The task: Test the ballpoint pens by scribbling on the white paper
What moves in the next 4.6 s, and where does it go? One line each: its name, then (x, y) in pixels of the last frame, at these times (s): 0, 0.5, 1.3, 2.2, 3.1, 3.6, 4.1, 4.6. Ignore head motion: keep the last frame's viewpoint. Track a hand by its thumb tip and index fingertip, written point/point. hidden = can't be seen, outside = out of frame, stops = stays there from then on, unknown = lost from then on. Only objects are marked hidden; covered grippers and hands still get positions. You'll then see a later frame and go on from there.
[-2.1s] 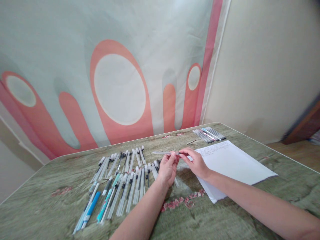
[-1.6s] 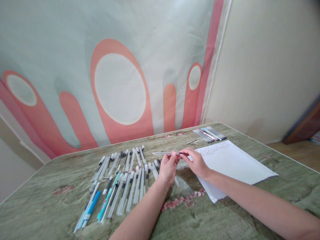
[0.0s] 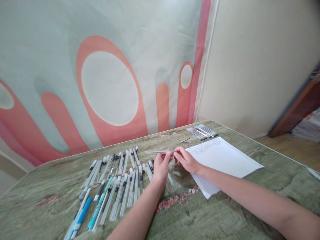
clear pen with black end: (162, 153) (163, 153) (163, 153) (163, 153) (164, 153) (164, 152) (167, 151) (182, 153)
left hand: (170, 153)/(169, 152) (171, 154)/(170, 152) (171, 154)/(170, 153) (172, 154)/(170, 153) (171, 154)/(170, 153) (173, 155)/(171, 153) (174, 154)/(175, 156) (186, 163)/(189, 166)
right hand: (176, 154)/(175, 156) (176, 154)/(176, 158) (177, 151)/(177, 161) (176, 153)/(177, 161) (176, 153)/(177, 160) (176, 153)/(179, 159) (176, 150)/(174, 150) (178, 152)/(173, 146)

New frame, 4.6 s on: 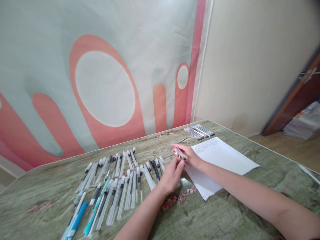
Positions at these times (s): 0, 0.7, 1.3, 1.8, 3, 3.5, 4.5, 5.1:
clear pen with black end: (180, 153) (195, 137) (211, 142) stops
left hand: (184, 163)/(186, 166) (197, 186)/(194, 176) (194, 181)/(193, 176) (192, 178)/(192, 175) stops
right hand: (176, 152)/(171, 146) (186, 142)/(188, 143) (206, 145)/(207, 146) stops

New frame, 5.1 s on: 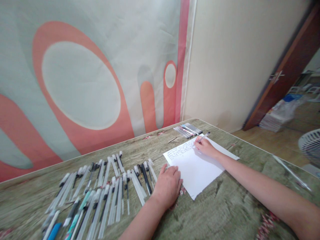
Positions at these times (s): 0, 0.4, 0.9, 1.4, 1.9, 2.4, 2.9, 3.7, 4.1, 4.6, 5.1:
clear pen with black end: (201, 139) (201, 139) (201, 139) (201, 140) (201, 139) (201, 139) (203, 138) (157, 160) (158, 160) (158, 168) (157, 169)
left hand: (182, 181)/(182, 177) (182, 180)/(182, 177) (182, 180)/(182, 177) (182, 181)/(182, 177) (182, 181)/(182, 177) (182, 180)/(182, 178) (182, 182)/(181, 178) (146, 152)/(147, 158) (147, 156)/(148, 157) (145, 160)/(146, 156) (141, 156)/(145, 158)
right hand: (196, 144)/(197, 145) (196, 143)/(197, 145) (196, 143)/(197, 145) (196, 144)/(197, 145) (197, 144)/(197, 145) (197, 144)/(197, 145) (195, 141)/(195, 142) (153, 166)/(148, 159) (153, 161)/(150, 154) (153, 166)/(150, 164) (152, 165)/(149, 164)

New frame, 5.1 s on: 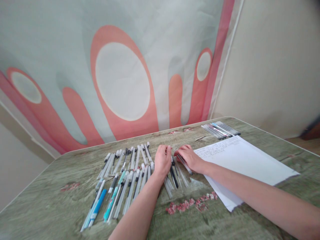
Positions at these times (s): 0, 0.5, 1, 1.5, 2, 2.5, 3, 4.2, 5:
clear pen with black end: (184, 163) (185, 159) (188, 153) (189, 154) (193, 146) (193, 142) (193, 142) stops
left hand: (170, 148)/(172, 150) (170, 148)/(173, 149) (179, 152)/(181, 153) (180, 151)/(181, 153) (176, 148)/(177, 151) (176, 148)/(177, 152) (178, 149)/(178, 152) (179, 150)/(179, 153) (175, 147)/(176, 149)
right hand: (178, 159)/(175, 157) (180, 154)/(177, 151) (181, 150)/(182, 146) (183, 149)/(183, 148) (188, 143)/(181, 142) (186, 142)/(185, 144) (186, 143)/(186, 145) (185, 144)/(186, 147) (188, 142)/(184, 143)

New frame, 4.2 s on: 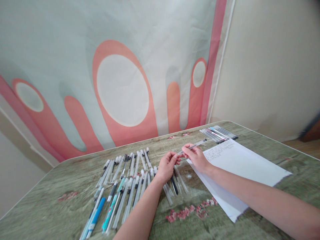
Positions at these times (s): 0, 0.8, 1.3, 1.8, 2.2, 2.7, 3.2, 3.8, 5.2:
clear pen with black end: (191, 147) (195, 147) (184, 163) (184, 163) (185, 159) (189, 159) (190, 164) (188, 165) (176, 156)
small translucent pen cap: hidden hidden hidden hidden (172, 153) (172, 152) (172, 152) (174, 151) (168, 148)
left hand: (178, 156)/(178, 158) (175, 152)/(175, 154) (172, 152)/(171, 154) (171, 152)/(170, 153) (174, 154)/(173, 152) (172, 152)/(172, 151) (170, 151)/(169, 150) (178, 153)/(174, 148) (176, 152)/(166, 144)
right hand: (184, 149)/(184, 153) (186, 147)/(182, 148) (180, 161)/(176, 155) (181, 158)/(178, 155) (181, 156)/(179, 152) (182, 156)/(178, 151) (182, 161)/(180, 158) (181, 161)/(179, 160) (184, 166)/(179, 167)

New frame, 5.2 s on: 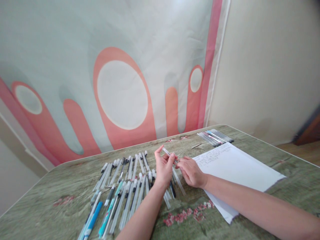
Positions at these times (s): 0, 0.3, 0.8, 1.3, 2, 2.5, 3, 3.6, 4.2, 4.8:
clear pen with black end: (174, 159) (173, 159) (171, 151) (197, 138) (200, 140) stops
clear pen with gray tip: (179, 182) (179, 182) (179, 182) (179, 182) (179, 182) (179, 182) (177, 182) (177, 181) (180, 163) (175, 156)
small translucent pen cap: (166, 151) (166, 151) (165, 143) (193, 135) hidden hidden hidden hidden hidden hidden
left hand: (174, 155)/(164, 147) (175, 155)/(165, 147) (167, 152)/(159, 146) (167, 153)/(169, 160) (168, 153)/(170, 161) (166, 152)/(170, 161) (157, 151)/(165, 159) (159, 152)/(166, 160) (161, 153)/(168, 161) (165, 153)/(166, 155)
right hand: (181, 169)/(177, 170) (182, 170)/(177, 170) (177, 161)/(171, 158) (201, 140)/(201, 137) (206, 142)/(209, 142) (201, 144)/(202, 145) (175, 182)/(174, 182) (177, 182)/(178, 181) (186, 168)/(183, 163) (180, 164)/(178, 157)

